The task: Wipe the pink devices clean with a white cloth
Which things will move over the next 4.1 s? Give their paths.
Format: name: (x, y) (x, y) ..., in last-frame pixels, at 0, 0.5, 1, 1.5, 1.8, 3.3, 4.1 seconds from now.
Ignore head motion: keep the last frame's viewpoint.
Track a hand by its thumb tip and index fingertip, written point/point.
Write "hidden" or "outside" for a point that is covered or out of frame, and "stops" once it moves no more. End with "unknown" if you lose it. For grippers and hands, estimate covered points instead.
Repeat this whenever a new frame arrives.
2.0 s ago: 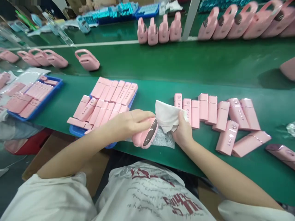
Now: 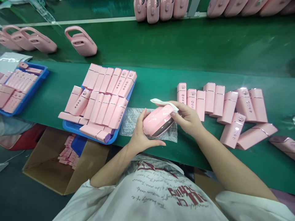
white cloth: (165, 104) (188, 97) (169, 112) (200, 96) (200, 94) (172, 104) (182, 98)
pink speaker with handle: (158, 122) (177, 121) (175, 115) (173, 108) (165, 104) (161, 103) (163, 105)
left hand: (166, 143)/(148, 108) (173, 136)/(170, 106) (178, 131)/(170, 111) (174, 121)/(164, 98) (162, 117)/(159, 95) (145, 95)/(162, 102) (142, 96)/(155, 92)
right hand: (170, 112)/(163, 104) (188, 109)/(194, 97) (178, 129)/(166, 122) (205, 106)/(200, 93) (212, 91)/(203, 88) (177, 122)/(175, 105) (188, 97)/(177, 104)

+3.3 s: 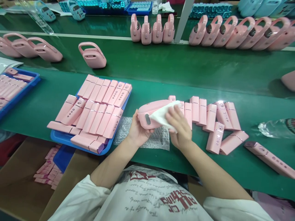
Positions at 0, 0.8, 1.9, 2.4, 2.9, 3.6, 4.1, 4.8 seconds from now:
white cloth: (164, 115) (172, 110) (175, 112) (168, 87) (163, 68) (164, 62) (119, 62) (162, 84)
pink speaker with handle: (154, 114) (156, 116) (165, 108) (161, 81) (156, 57) stops
pink speaker with handle: (93, 56) (93, 56) (93, 56) (93, 56) (93, 56) (93, 56) (93, 56) (122, 83)
pink rectangular microphone: (172, 99) (172, 99) (172, 99) (172, 99) (172, 99) (164, 67) (173, 63) (173, 63)
left hand: (140, 106)/(155, 113) (137, 108)/(148, 104) (171, 157)/(173, 157) (170, 149)/(167, 150) (170, 151)/(164, 152) (168, 153)/(163, 152) unknown
right hand: (168, 132)/(166, 116) (176, 110)/(168, 114) (163, 96)/(168, 101) unknown

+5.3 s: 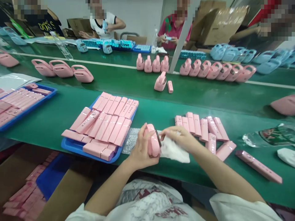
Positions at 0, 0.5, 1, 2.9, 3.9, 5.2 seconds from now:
white cloth: (174, 150) (157, 128) (151, 130) (172, 136) (164, 136) (156, 130)
pink speaker with handle: (153, 141) (154, 139) (145, 139) (167, 148) (157, 133) hidden
left hand: (156, 154)/(154, 132) (158, 160)/(153, 134) (149, 157)/(143, 131) (158, 148)/(172, 140) (155, 143)/(156, 121) unknown
right hand: (164, 131)/(161, 135) (159, 135)/(153, 122) (155, 148)/(151, 134) (165, 133)/(161, 131) (168, 143)/(162, 125) (155, 144)/(152, 135)

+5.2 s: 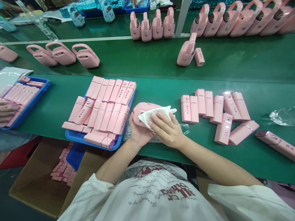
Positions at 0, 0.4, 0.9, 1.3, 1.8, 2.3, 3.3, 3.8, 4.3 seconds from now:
white cloth: (154, 116) (164, 106) (174, 115) (175, 116) (171, 107) (169, 107) (167, 55) (145, 48) (184, 106)
pink speaker with handle: hidden (147, 117) (155, 118) (155, 120) (165, 129) (159, 129) (150, 61) (137, 52) (140, 50)
right hand: (154, 131)/(148, 124) (166, 115)/(157, 107) (172, 106)/(161, 111) (172, 108)/(162, 108) (173, 109)/(165, 110) (167, 111)/(165, 111) (162, 53)/(165, 50) (139, 43)/(144, 40) (178, 112)/(180, 99)

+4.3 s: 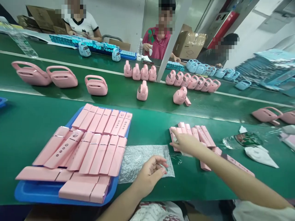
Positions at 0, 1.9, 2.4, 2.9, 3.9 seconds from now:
white cloth: (176, 138) (125, 90) (170, 123) (140, 126) (187, 153)
pink speaker with handle: (96, 86) (118, 93) (152, 122) (156, 119) (156, 119)
pink rectangular microphone: (174, 136) (158, 100) stops
pink rectangular microphone: (125, 124) (125, 124) (125, 124) (125, 124) (162, 171)
left hand: (168, 169)/(166, 164) (168, 176)/(166, 167) (166, 171)/(162, 163) (162, 164)/(157, 157) (172, 179)/(169, 162)
right hand: (173, 143)/(172, 131) (120, 87)/(122, 87) (162, 118)/(159, 115) (127, 124)/(127, 119) (173, 154)/(167, 147)

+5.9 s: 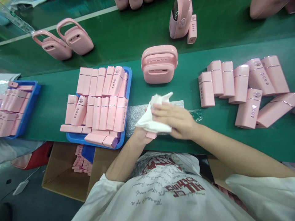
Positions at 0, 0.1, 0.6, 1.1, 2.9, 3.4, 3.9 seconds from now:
white cloth: (153, 117) (153, 122) (181, 90) (155, 121) (202, 30) (85, 32) outside
pink speaker with handle: (77, 38) (77, 38) (77, 38) (77, 38) (77, 38) (109, 45) (130, 38)
pink rectangular microphone: (152, 130) (152, 113) (151, 115) (155, 120) hidden hidden hidden
left hand: (148, 105)/(161, 107) (141, 102)/(161, 106) (145, 106)/(159, 106) (149, 105)/(164, 112) (176, 139)/(180, 130) unknown
right hand: (164, 126)/(151, 122) (165, 127)/(153, 124) (182, 89)/(179, 82) (162, 132)/(150, 126) (189, 28)/(201, 32) (79, 36)/(77, 26) (86, 10)/(91, 8)

